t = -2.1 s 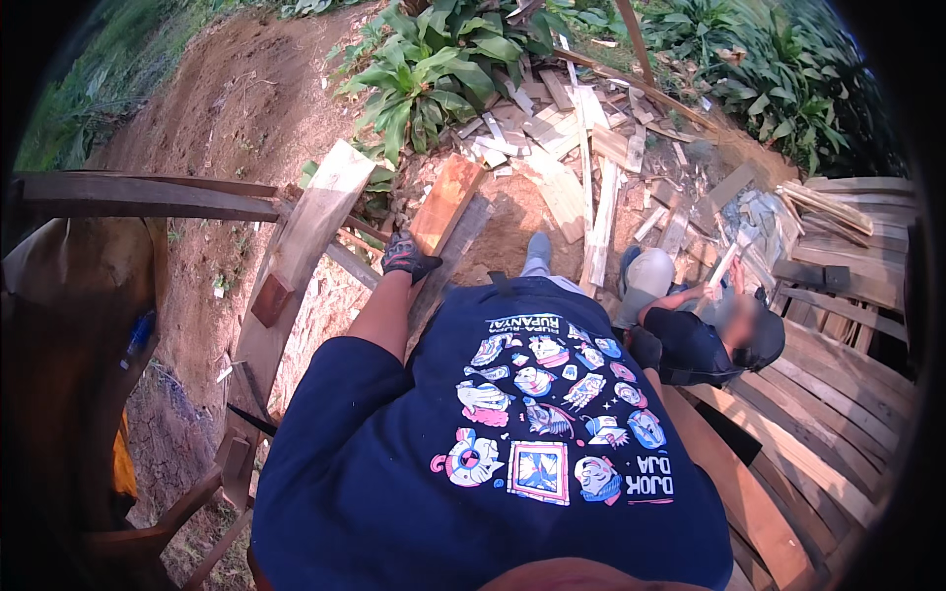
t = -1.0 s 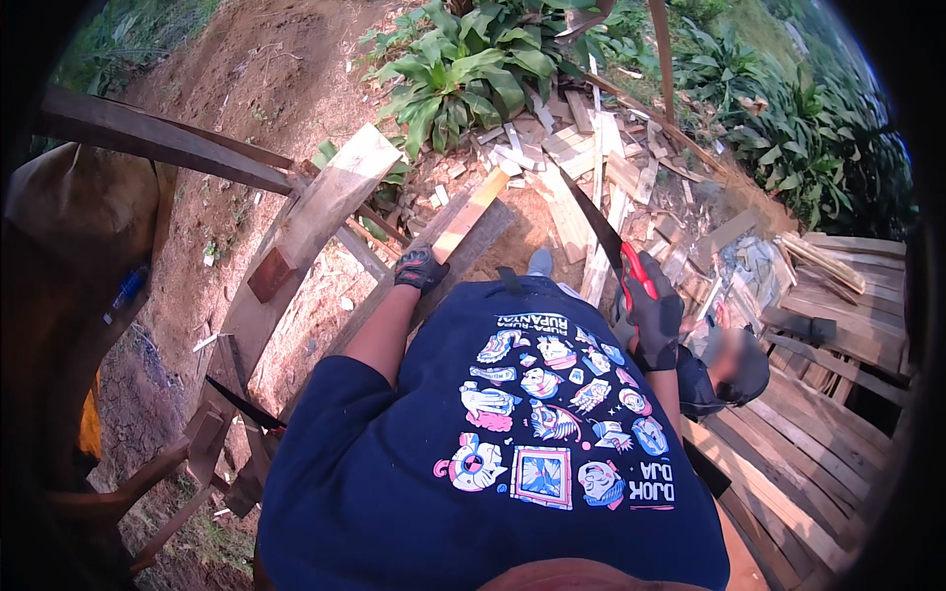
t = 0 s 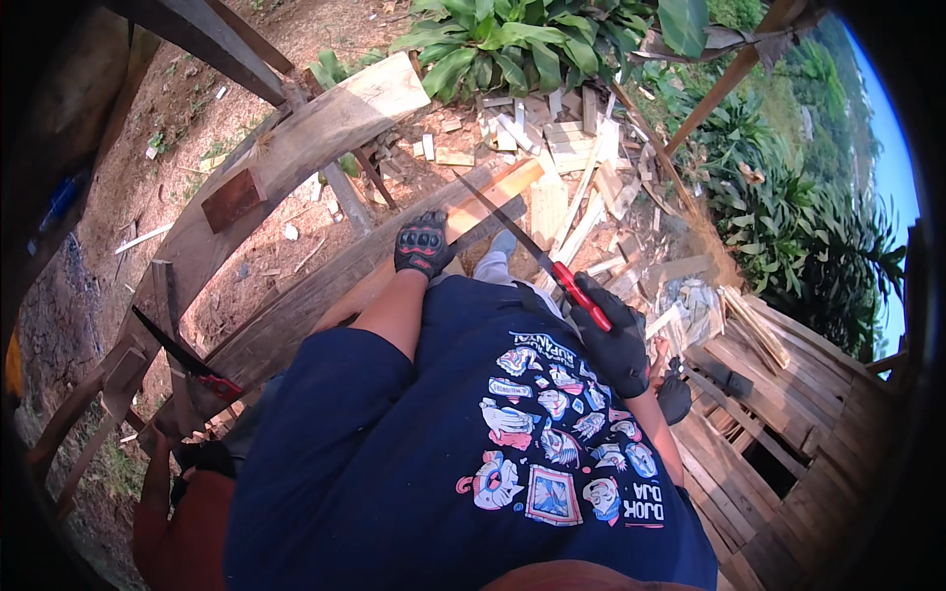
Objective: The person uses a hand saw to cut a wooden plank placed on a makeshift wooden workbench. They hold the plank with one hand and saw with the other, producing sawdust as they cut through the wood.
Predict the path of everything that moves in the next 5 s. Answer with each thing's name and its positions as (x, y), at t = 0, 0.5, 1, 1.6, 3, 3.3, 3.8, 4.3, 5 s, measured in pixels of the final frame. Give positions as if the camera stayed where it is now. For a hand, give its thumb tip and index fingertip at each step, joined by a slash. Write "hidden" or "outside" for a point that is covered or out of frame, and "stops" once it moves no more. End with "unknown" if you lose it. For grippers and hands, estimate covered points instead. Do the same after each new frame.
hand saw with red handle: (532, 248) (527, 236) (534, 226) (488, 182) (478, 192) (501, 218) (569, 267) (571, 262) (474, 178)
right hand: (572, 324)/(571, 303) (576, 307)/(578, 268) (590, 297)/(586, 262) (531, 233)/(530, 200) (512, 230)/(509, 202) (529, 265)/(525, 235) (615, 345)/(615, 313) (646, 333)/(643, 302) (515, 215)/(511, 196)

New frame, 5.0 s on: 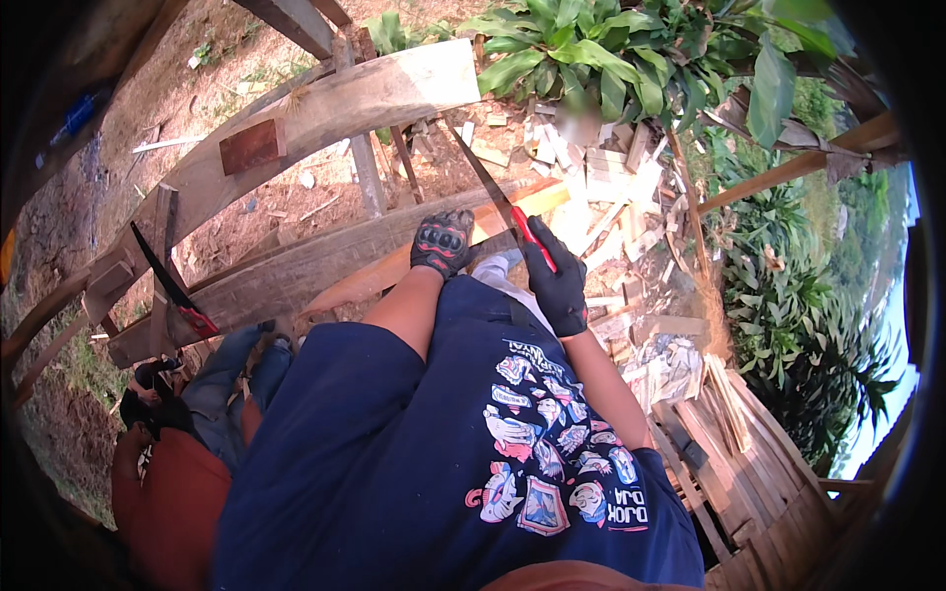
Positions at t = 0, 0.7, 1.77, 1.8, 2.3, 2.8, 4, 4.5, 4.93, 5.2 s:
hand saw with red handle: (500, 198) (512, 231) (477, 177) (478, 183) (489, 195) (537, 267) (523, 236) (516, 224) (527, 217) (509, 219)
reddish wooden plank: (439, 244) (441, 244) (437, 247) (439, 246) (440, 248) (439, 247) (442, 246) (441, 243) (439, 230) (406, 245)
left hand: (482, 246)/(466, 218) (480, 244)/(466, 217) (480, 248)/(468, 221) (480, 249)/(468, 221) (483, 246)/(469, 222) (481, 248)/(468, 223) (477, 230)/(476, 219) (478, 229)/(477, 218) (486, 225)/(477, 210) (466, 231)/(444, 198)
right hand: (529, 248)/(531, 227) (539, 287)/(542, 254) (503, 216)/(505, 192) (504, 221)/(506, 196) (519, 232)/(522, 211) (576, 335)/(579, 302) (575, 269)/(574, 242) (559, 247)/(551, 229) (559, 220)/(554, 205) (553, 222)/(552, 208)

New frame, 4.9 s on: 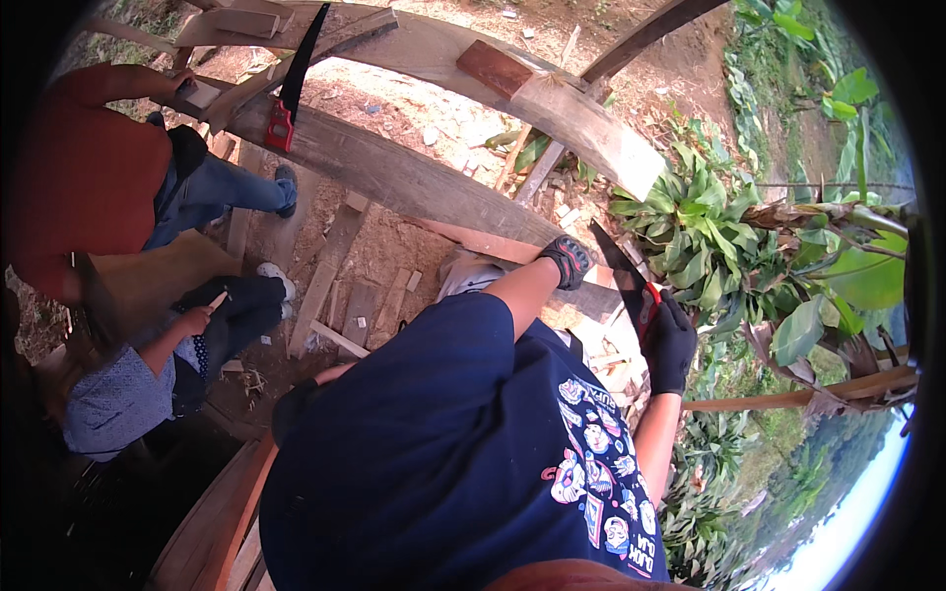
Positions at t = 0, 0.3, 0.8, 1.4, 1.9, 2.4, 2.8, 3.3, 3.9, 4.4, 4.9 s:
hand saw with red handle: (633, 287) (618, 280) (621, 273) (621, 306) (618, 310) (617, 306) (610, 317) (621, 363) (624, 340) (648, 310) (620, 256)
reddish wooden plank: (532, 256) (506, 244) (508, 259) (528, 252) (536, 261) (528, 270) (528, 268) (532, 268) stops
left hand: (571, 279)/(570, 264) (565, 269)/(562, 235) (468, 255)/(453, 222) (549, 284)/(556, 256) (559, 283)/(562, 262) (554, 292)/(565, 274) (553, 290)/(559, 273) (556, 287)/(561, 271) stops
right hand: (654, 302)/(654, 291) (647, 302)/(651, 293) (645, 297)/(648, 282) (637, 330)/(644, 312) (596, 359)/(612, 345) (603, 349)/(620, 335) (596, 362)/(614, 348) (614, 422)/(628, 404) (615, 399)/(631, 379) (640, 360)/(653, 333) (619, 296)/(627, 278)

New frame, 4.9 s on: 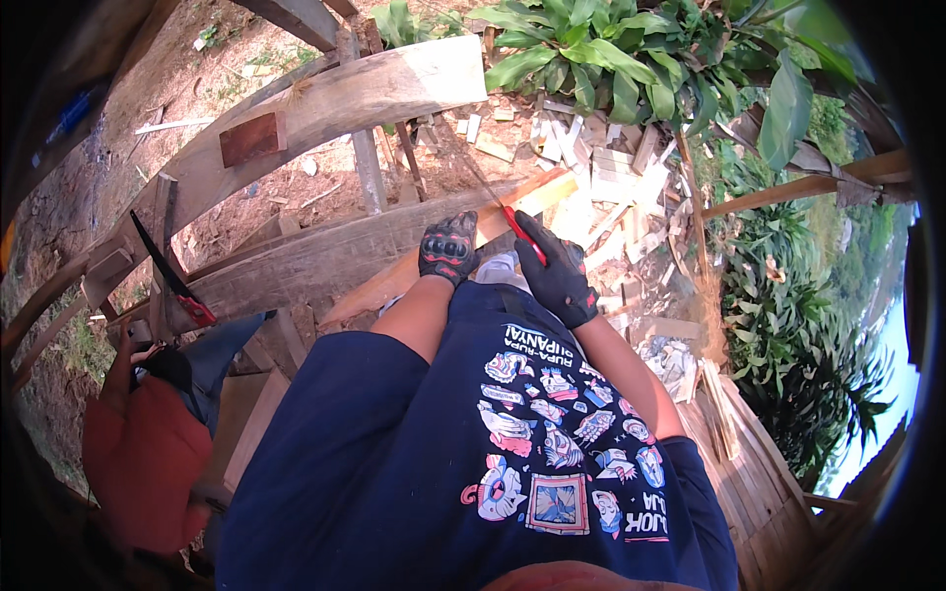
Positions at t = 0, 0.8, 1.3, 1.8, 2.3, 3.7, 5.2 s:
hand saw with red handle: (494, 198) (497, 193) (515, 218) (513, 204) (560, 271) (555, 343) (563, 285)
reddish wooden plank: (448, 247) (450, 243) (446, 249) (443, 227) (445, 198) (447, 204) (472, 201)
left hand: (485, 245)/(472, 216) (478, 246)/(467, 214) (479, 253)/(477, 229) (484, 242)/(472, 204) (471, 219)/(455, 176) (470, 227)/(467, 181) (472, 216)/(479, 173)
right hand: (519, 243)/(519, 213) (517, 241)/(519, 207) (534, 274)/(539, 243) (531, 246)/(537, 221) (577, 321)/(588, 293) (559, 395)/(575, 370) (556, 320)/(566, 291)

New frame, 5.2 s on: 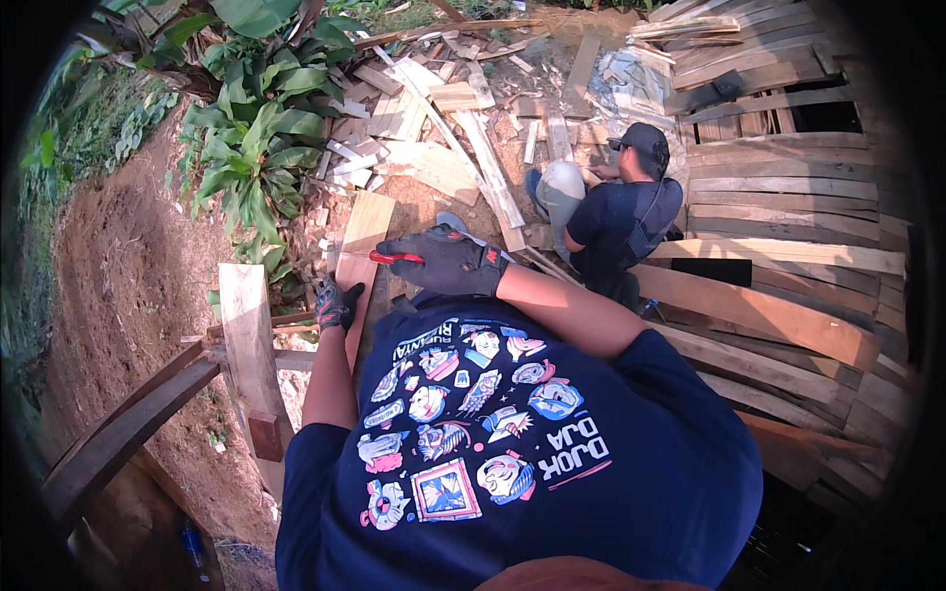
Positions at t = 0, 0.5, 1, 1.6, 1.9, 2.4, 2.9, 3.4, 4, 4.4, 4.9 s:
hand saw with red handle: (367, 256) (415, 227) (402, 212) (358, 189) (355, 204) (362, 192) (347, 202) (354, 210) (355, 212) (376, 200) (360, 200)
reddish wooden plank: (352, 284) (371, 272) (375, 265) (379, 281) (377, 282) stops
left hand: (362, 288)/(332, 272) (391, 252)/(361, 240) (351, 256)/(332, 264) (347, 266)/(335, 270) stops
right hand: (398, 267)/(383, 247) (454, 248)/(438, 225) (436, 226)/(428, 206) (371, 175)/(380, 167) (368, 206)/(366, 195) (381, 181)/(387, 175) (354, 196)/(358, 190) (355, 201)/(365, 204) (354, 201)/(365, 202) (397, 200)/(403, 190) (362, 176)/(368, 177)

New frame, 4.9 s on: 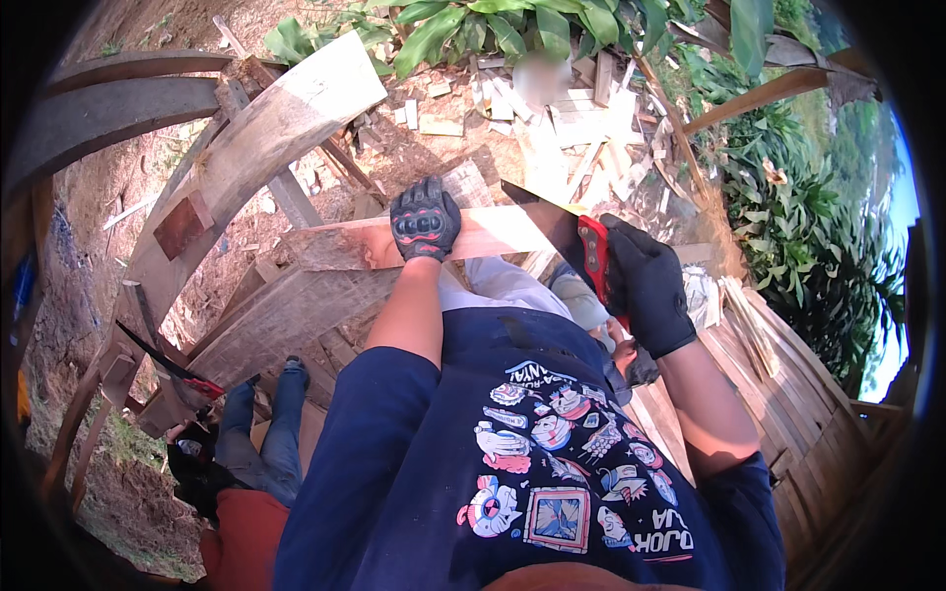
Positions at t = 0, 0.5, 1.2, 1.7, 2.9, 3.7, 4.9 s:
hand saw with red handle: (563, 232) (563, 240) (560, 226) (564, 273) (542, 246) (534, 235) (299, 376)
reddish wooden plank: (438, 236) (438, 235) (438, 234) (442, 233) (441, 235) (430, 228) (301, 332)
left hand: (443, 197)/(434, 180) (443, 190)/(434, 175) (445, 193)/(435, 177) (436, 195)/(427, 180) (443, 196)/(424, 167) (420, 242)/(417, 210) (301, 350)/(272, 325)
right hand: (599, 237)/(590, 230) (600, 255)/(595, 248) (599, 235)/(597, 230) (594, 337)/(597, 309) (553, 278)/(558, 257) (543, 260)/(550, 228) (324, 409)/(326, 369)

